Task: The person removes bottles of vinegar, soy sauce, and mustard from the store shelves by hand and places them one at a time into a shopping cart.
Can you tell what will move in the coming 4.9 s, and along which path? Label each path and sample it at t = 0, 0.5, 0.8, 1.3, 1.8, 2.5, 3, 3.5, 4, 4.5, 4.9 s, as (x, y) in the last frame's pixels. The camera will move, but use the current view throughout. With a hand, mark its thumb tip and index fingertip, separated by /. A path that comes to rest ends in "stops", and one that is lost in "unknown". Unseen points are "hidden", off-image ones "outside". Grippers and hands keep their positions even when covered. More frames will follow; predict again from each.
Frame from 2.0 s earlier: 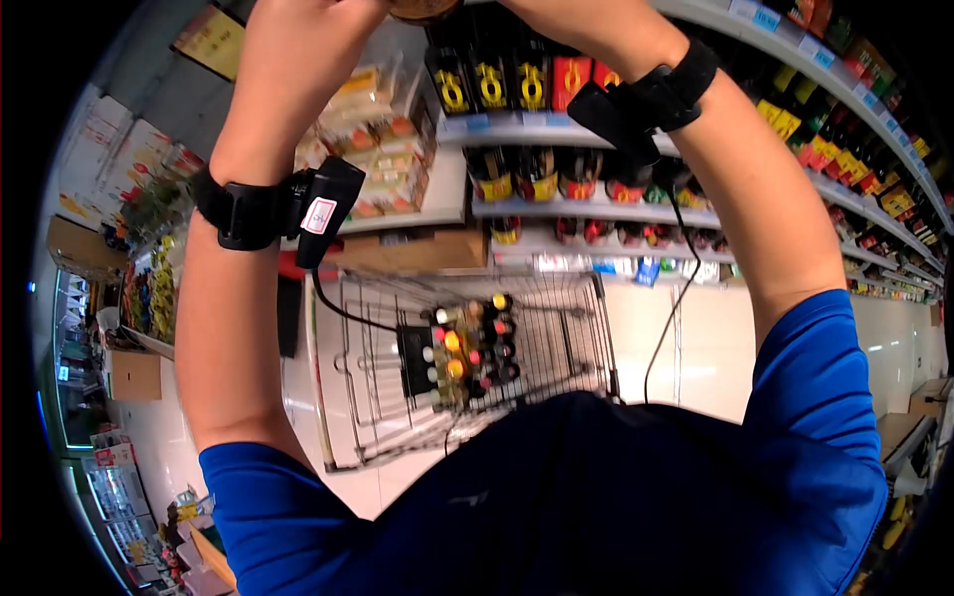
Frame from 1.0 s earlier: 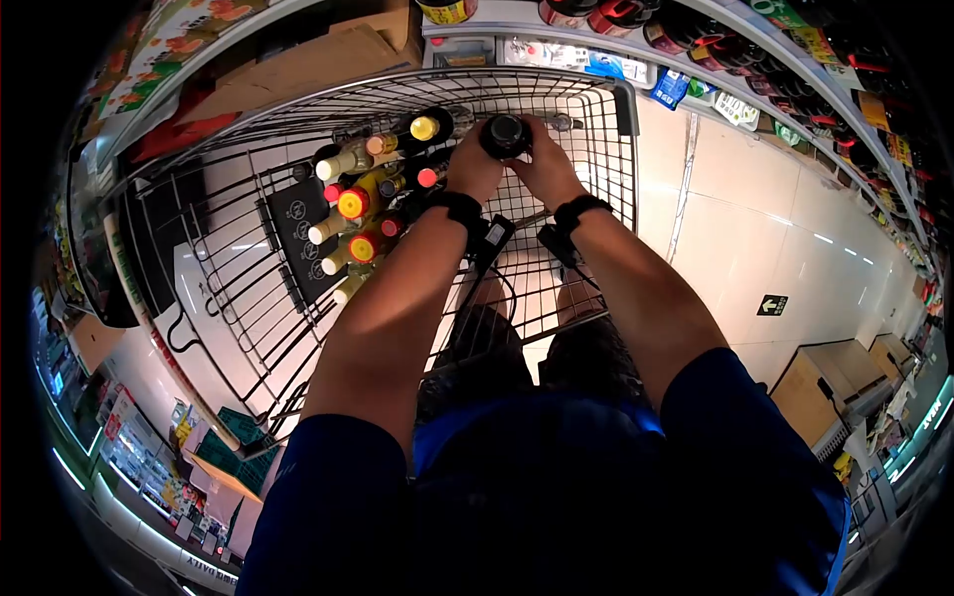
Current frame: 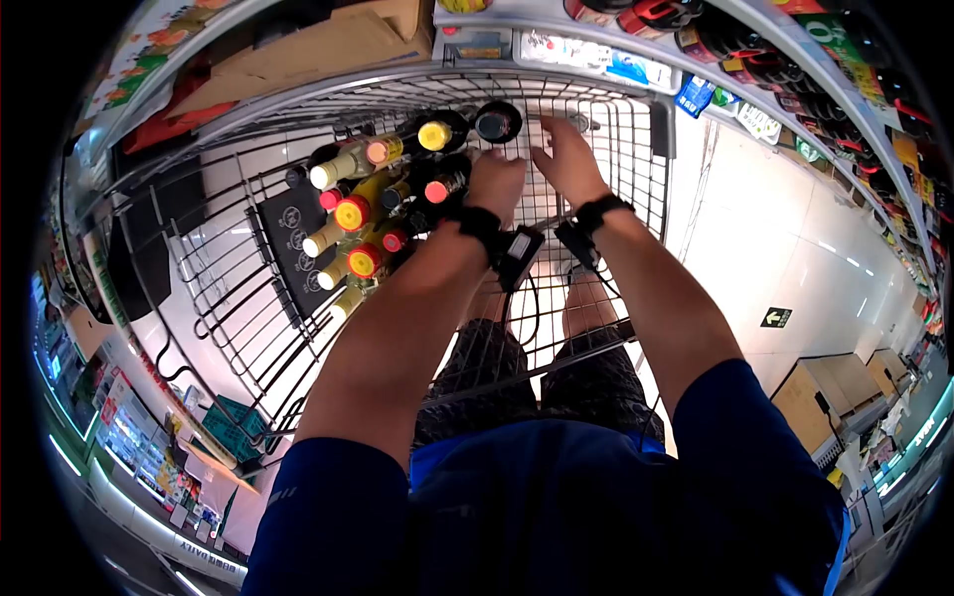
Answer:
dark soy sauce bottle with orange label: hidden hidden hidden hidden hidden hidden hidden hidden (540, 198) (512, 165) (504, 168)
left hand: (519, 157)/(515, 161) (479, 169)/(505, 157) unknown
right hand: (532, 146)/(541, 112) (648, 169)/(649, 116) unknown

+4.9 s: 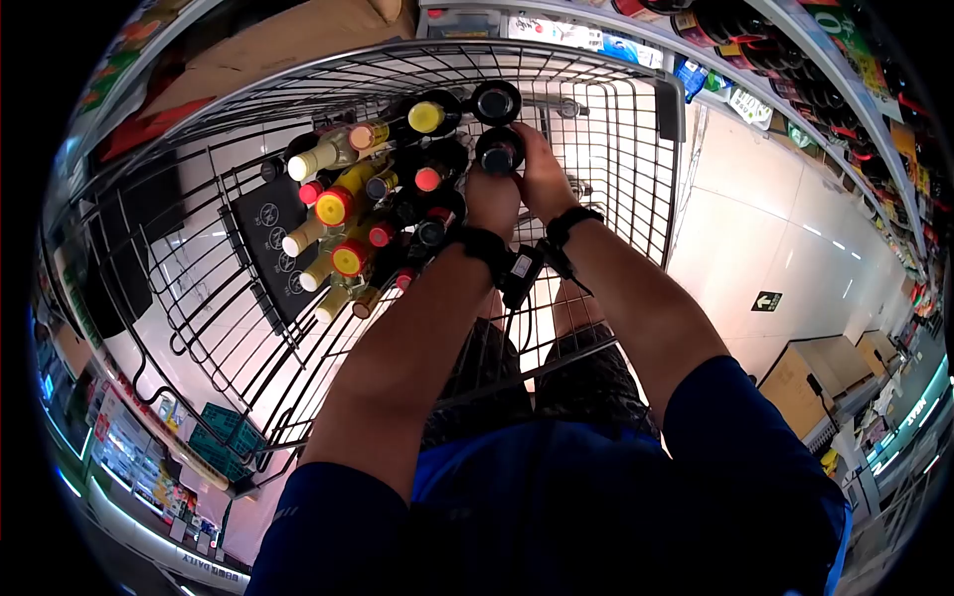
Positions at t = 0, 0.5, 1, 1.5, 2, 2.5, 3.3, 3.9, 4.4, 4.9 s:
dark soy sauce bottle with red and yellow label: hidden hidden hidden hidden hidden hidden hidden (548, 250) (504, 200) (499, 197)
left hand: (507, 164)/(508, 153) (506, 216)/(522, 203) unknown
right hand: (505, 167)/(513, 117) (629, 180)/(639, 129) unknown

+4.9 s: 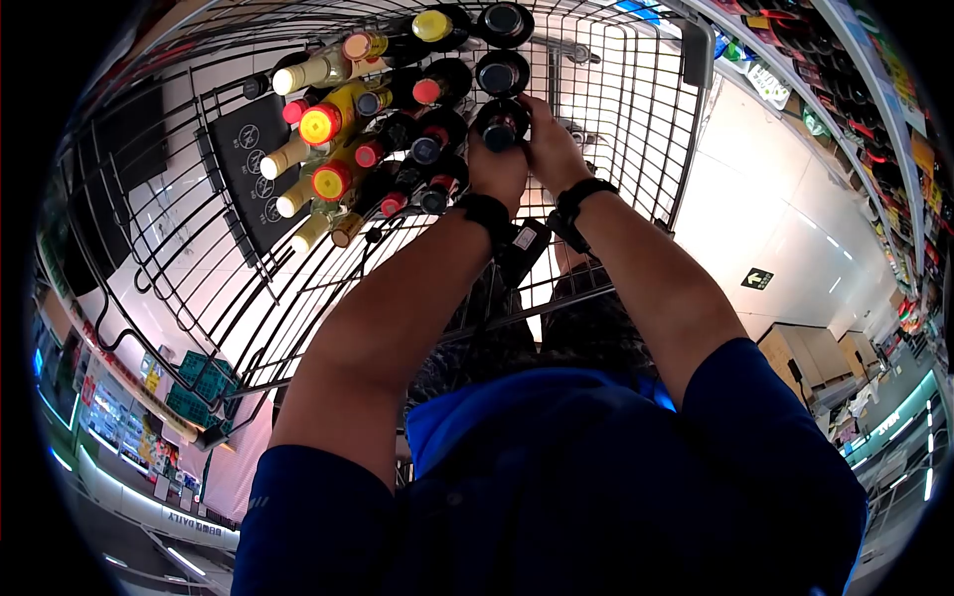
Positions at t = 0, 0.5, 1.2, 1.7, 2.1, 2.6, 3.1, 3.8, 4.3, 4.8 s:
left hand: (515, 134)/(498, 120) (517, 155)/(517, 148) (379, 362)/(420, 410) (599, 576)/(650, 539) unknown
right hand: (513, 136)/(521, 93) (533, 148)/(544, 104) (658, 388)/(647, 373) (799, 550)/(802, 537) unknown

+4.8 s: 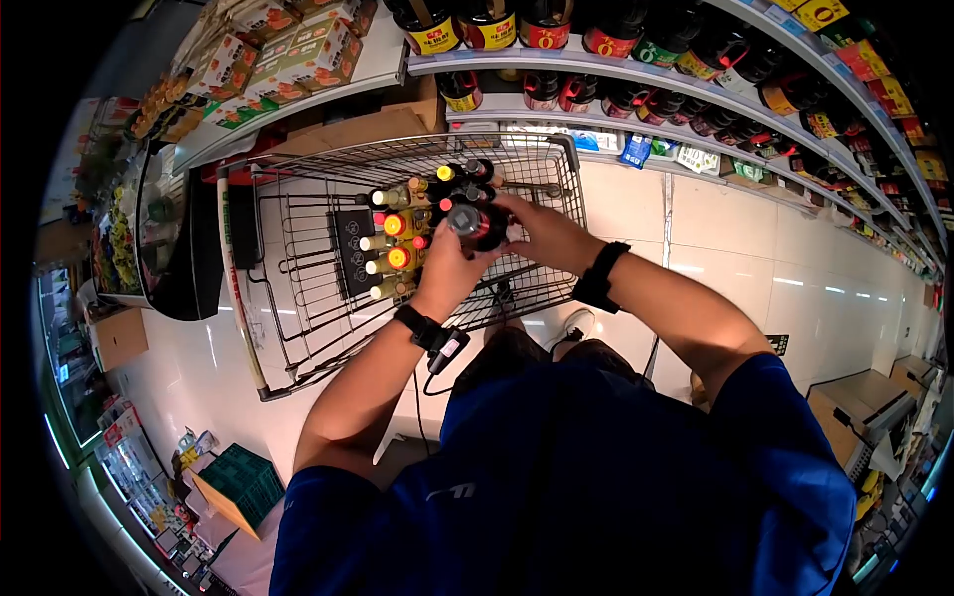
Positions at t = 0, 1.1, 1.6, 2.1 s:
dark soy sauce bottle with white and red label: (479, 225) (494, 261) (489, 252) (489, 252)
left hand: (497, 254)/(486, 224) (504, 269)/(500, 266) (499, 276)/(498, 284) (515, 339)/(504, 333)
right hand: (506, 247)/(496, 201) (506, 246)/(498, 235) (516, 243)/(520, 235) (622, 316)/(624, 310)

